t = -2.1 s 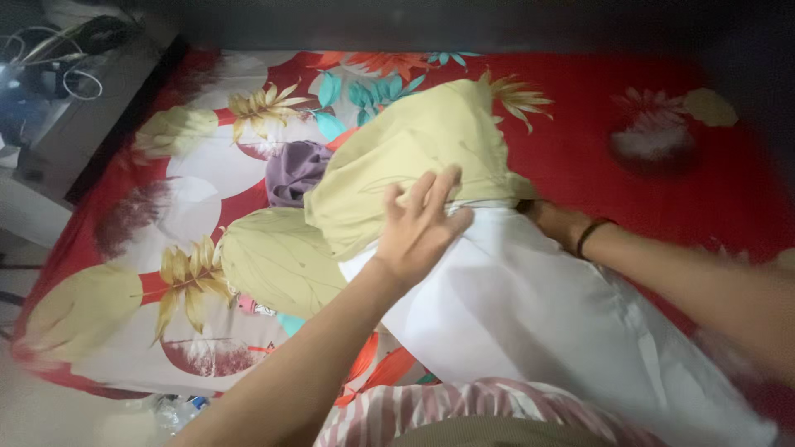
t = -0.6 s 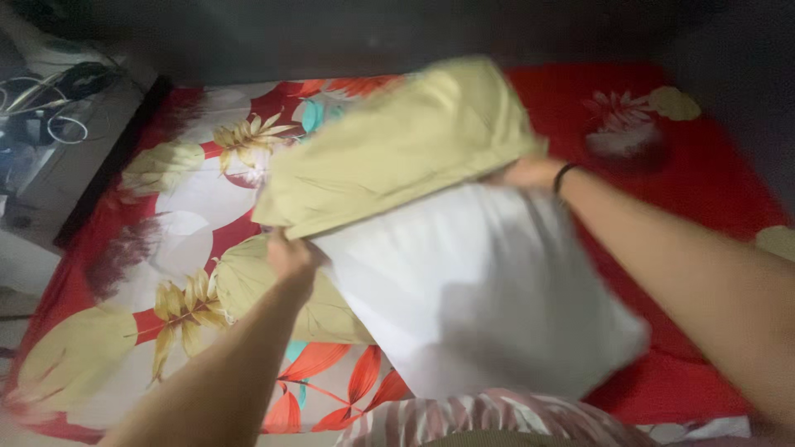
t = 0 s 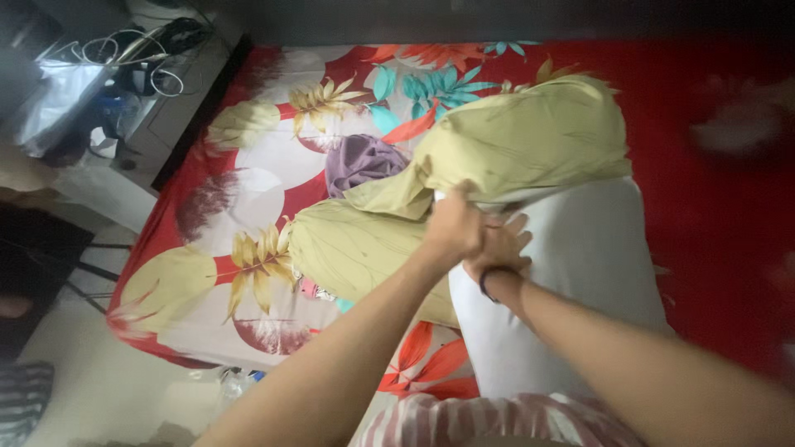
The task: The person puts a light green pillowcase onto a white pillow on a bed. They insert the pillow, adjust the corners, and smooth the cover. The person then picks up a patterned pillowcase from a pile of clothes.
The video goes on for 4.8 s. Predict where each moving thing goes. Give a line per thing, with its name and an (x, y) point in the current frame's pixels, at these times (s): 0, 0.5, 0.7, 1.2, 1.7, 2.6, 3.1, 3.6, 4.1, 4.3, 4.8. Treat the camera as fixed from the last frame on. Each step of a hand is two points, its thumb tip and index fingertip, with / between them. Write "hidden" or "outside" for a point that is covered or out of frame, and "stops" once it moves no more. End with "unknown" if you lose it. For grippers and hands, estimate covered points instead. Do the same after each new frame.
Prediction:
white pillow: (565, 273) (562, 273) (599, 284) (622, 272) (645, 295) (634, 295) (640, 270) (638, 289) (585, 269) (581, 284) (611, 257)
light green pillowcase: (515, 143) (470, 98) (409, 138) (455, 168) (491, 184) (506, 177) (464, 210) (463, 213) (449, 217) (450, 206) (477, 177)
left hand: (466, 216)/(462, 189) (425, 139)/(426, 122) (427, 150)/(426, 146) (484, 207)/(471, 180) (575, 232)/(576, 209) (479, 144)/(472, 155) (510, 187)/(491, 163) (558, 259)/(553, 257) (467, 265)/(460, 263) (472, 247)/(466, 240) (566, 210)/(537, 200)
right hand: (457, 242)/(496, 218) (508, 177)/(505, 152) (518, 197)/(525, 188) (512, 269)/(518, 212) (520, 230)/(508, 212) (510, 243)/(502, 186) (499, 265)/(501, 251) (489, 301)/(479, 283) (494, 322)/(465, 303) (563, 231)/(567, 212) (573, 216)/(572, 155)

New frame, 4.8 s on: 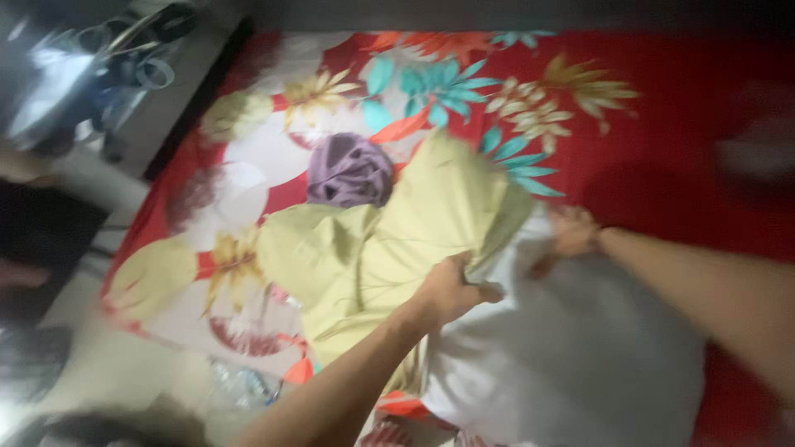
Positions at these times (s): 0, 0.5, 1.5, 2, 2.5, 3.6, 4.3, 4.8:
white pillow: (559, 329) (544, 350) outside outside outside outside outside outside
light green pillowcase: (416, 236) (392, 237) (354, 356) (325, 396) (311, 426) (355, 392) (392, 341) (440, 315)
left hand: (500, 287)/(480, 265) (434, 250)/(421, 208) (423, 442)/(414, 414) outside (379, 429)/(378, 413) outside (301, 319)/(310, 330) (330, 345)/(330, 348)
right hand: (536, 270)/(547, 201) (478, 262)/(522, 234) (399, 420)/(411, 381) (397, 439)/(414, 409) outside/(382, 434) (432, 403)/(460, 376) (450, 386)/(482, 341) (482, 386)/(514, 334)

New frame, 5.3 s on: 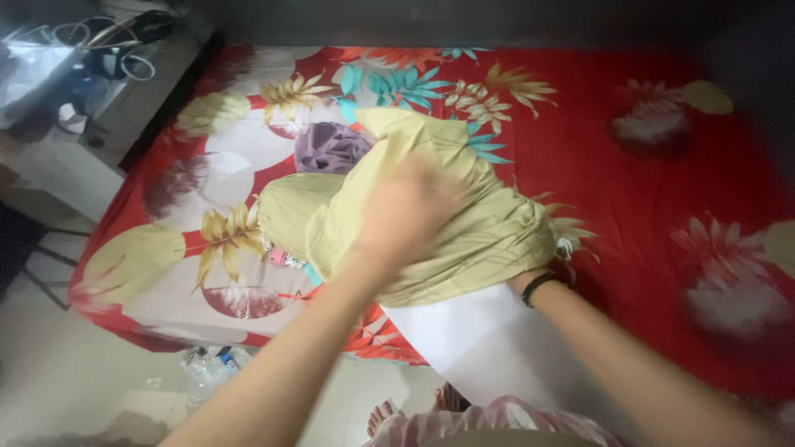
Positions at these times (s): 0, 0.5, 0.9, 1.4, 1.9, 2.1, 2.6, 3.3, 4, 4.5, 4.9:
white pillow: (497, 329) (517, 327) (498, 327) (485, 317) (495, 311) (482, 309) (495, 301) (503, 309) (516, 318) (498, 315) (492, 324)
light green pillowcase: (447, 217) (440, 195) (431, 196) (446, 187) (460, 183) (467, 186) (463, 180) (465, 194) (439, 190) (451, 201) (431, 215)
left hand: (447, 199)/(427, 186) (557, 190)/(552, 210) (472, 196)/(468, 180) (440, 184)/(434, 178) (425, 231)/(435, 257) (426, 166)/(406, 159) (439, 116)/(421, 65) (402, 146)/(383, 160) (536, 189)/(534, 171) (417, 115)/(422, 115) (398, 157)/(402, 168)
right hand: (473, 231)/(484, 199) (476, 225)/(481, 203) (484, 204)/(490, 196) (470, 229)/(490, 193) (489, 214)/(511, 184) (489, 215)/(511, 181) (491, 214)/(509, 184) (485, 209)/(502, 178) (469, 227)/(486, 198) (471, 220)/(486, 197) (468, 229)/(482, 209)

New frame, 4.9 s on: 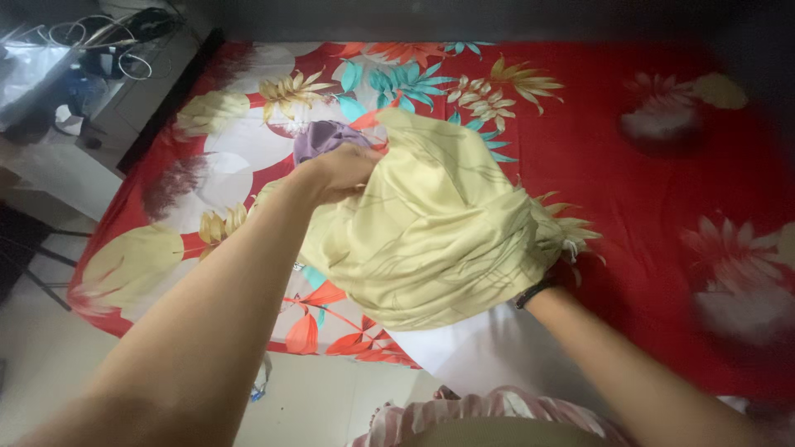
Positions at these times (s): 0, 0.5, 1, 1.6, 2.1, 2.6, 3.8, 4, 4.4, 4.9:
white pillow: (491, 341) (485, 350) (489, 348) (480, 343) (488, 346) (516, 363) (512, 351) (491, 318) (468, 274) (436, 261)
light green pillowcase: (429, 223) (429, 225) (451, 228) (454, 223) (451, 232) (463, 240) (423, 197) (429, 184) (481, 147) (455, 141)
left hand: (393, 164)/(397, 175) (389, 174)/(392, 159) (462, 191)/(463, 176) (423, 182)/(397, 149) (425, 154)/(419, 142) (424, 129)/(416, 139) (256, 177)/(253, 214) (272, 153)/(277, 170) (327, 104)/(319, 130) (312, 148)/(331, 146)
right hand: (467, 239)/(483, 216) (471, 234)/(485, 217) (471, 234)/(485, 221) (474, 235)/(485, 227) (524, 236)/(528, 239) (600, 303)/(598, 323) (489, 150)/(461, 152) (514, 135)/(498, 136) (603, 82)/(590, 98) (578, 65)/(615, 73)

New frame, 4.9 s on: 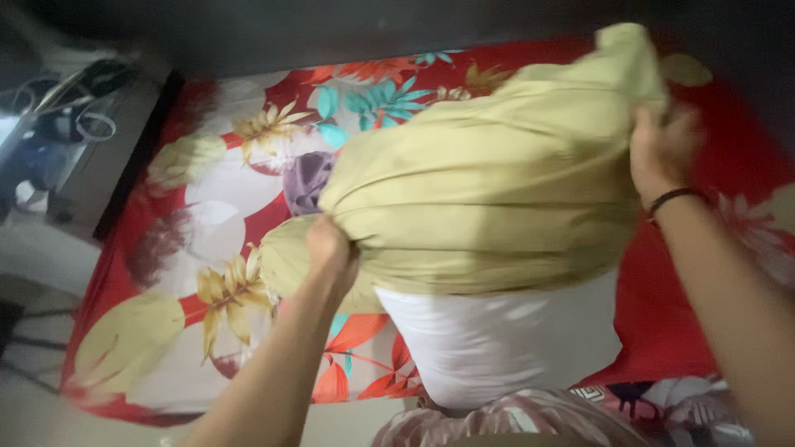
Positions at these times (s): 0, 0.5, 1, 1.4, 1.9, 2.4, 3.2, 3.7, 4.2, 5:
white pillow: (497, 323) (499, 316) (511, 293) (509, 285) (521, 301) (495, 310) (483, 286) (511, 280) (525, 294) (538, 287)
light green pillowcase: (497, 186) (548, 173) (545, 158) (565, 152) (576, 161) (545, 172) (510, 156) (541, 152) (564, 162) (562, 158)
left hand: (331, 207)/(351, 202) (422, 167)/(435, 169) (404, 147)/(421, 159) (503, 170)/(472, 162) (506, 181)/(501, 166) (468, 185)/(459, 176) (401, 144)/(391, 145) (427, 221)/(437, 210) (429, 154)/(438, 166) (439, 233)/(419, 224)
right hand: (637, 97)/(670, 98) (451, 269)/(442, 212) (488, 235)/(478, 210) (538, 239)/(553, 244) (540, 216)/(552, 202) (507, 209)/(505, 202) (439, 205)/(443, 168) (475, 218)/(476, 180) (494, 214)/(493, 176) (492, 205)/(491, 171)

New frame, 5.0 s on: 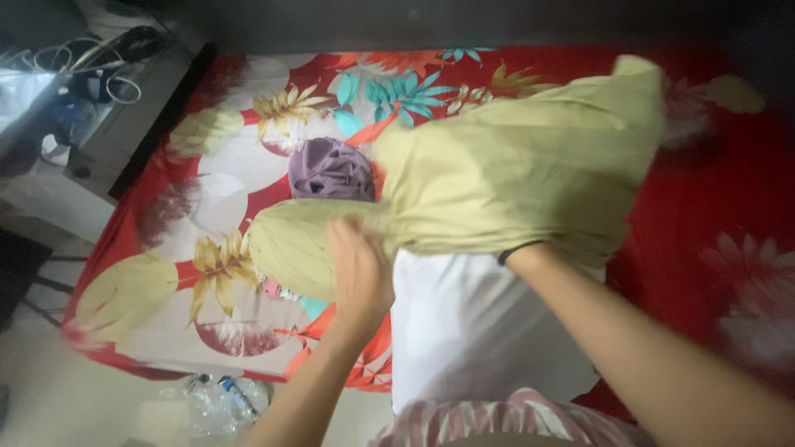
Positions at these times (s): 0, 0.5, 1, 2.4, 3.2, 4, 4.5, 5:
white pillow: (484, 304) (472, 309) (475, 316) (482, 319) (460, 338) (451, 354) (441, 333) (441, 339)
light green pillowcase: (522, 174) (524, 172) (521, 179) (492, 182) (445, 203) (416, 229) (386, 219) (379, 237)
left hand: (385, 240)/(368, 229) (452, 229)/(451, 219) (366, 193)/(379, 209) (347, 182)/(362, 189) (271, 193)/(279, 196) (246, 204)/(250, 219) (411, 113)/(386, 98) (464, 118)/(436, 123)
right hand: (451, 216)/(457, 180) (463, 209)/(467, 176) (462, 212)/(464, 182) (565, 187)/(566, 174) unknown

